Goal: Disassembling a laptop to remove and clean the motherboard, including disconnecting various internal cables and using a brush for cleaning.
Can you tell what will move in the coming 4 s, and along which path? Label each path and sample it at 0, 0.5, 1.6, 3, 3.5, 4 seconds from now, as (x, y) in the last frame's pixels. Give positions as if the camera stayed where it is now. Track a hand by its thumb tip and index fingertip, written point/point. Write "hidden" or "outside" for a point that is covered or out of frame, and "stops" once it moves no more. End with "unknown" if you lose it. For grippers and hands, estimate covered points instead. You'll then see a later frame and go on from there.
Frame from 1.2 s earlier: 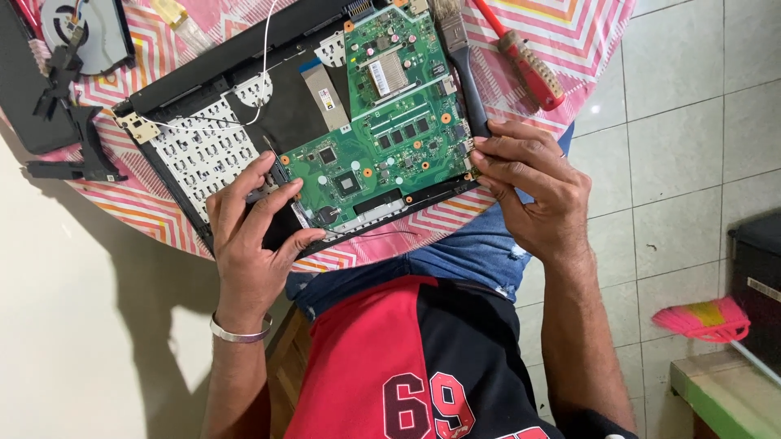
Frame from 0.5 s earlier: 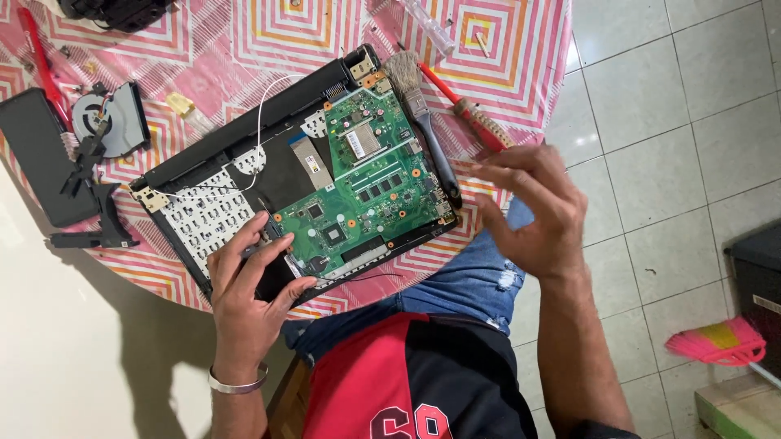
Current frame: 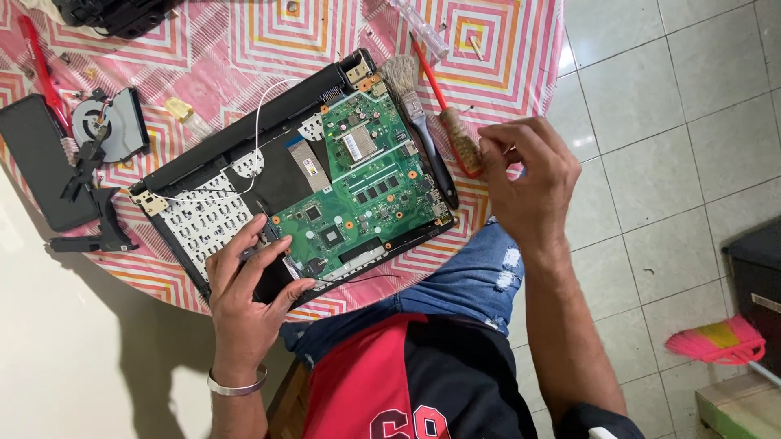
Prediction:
right hand: (482, 137)/(487, 131) (502, 114)/(500, 114) (447, 218)/(451, 215) (445, 221)/(441, 219) (443, 235)/(451, 229) (450, 224)/(462, 221)

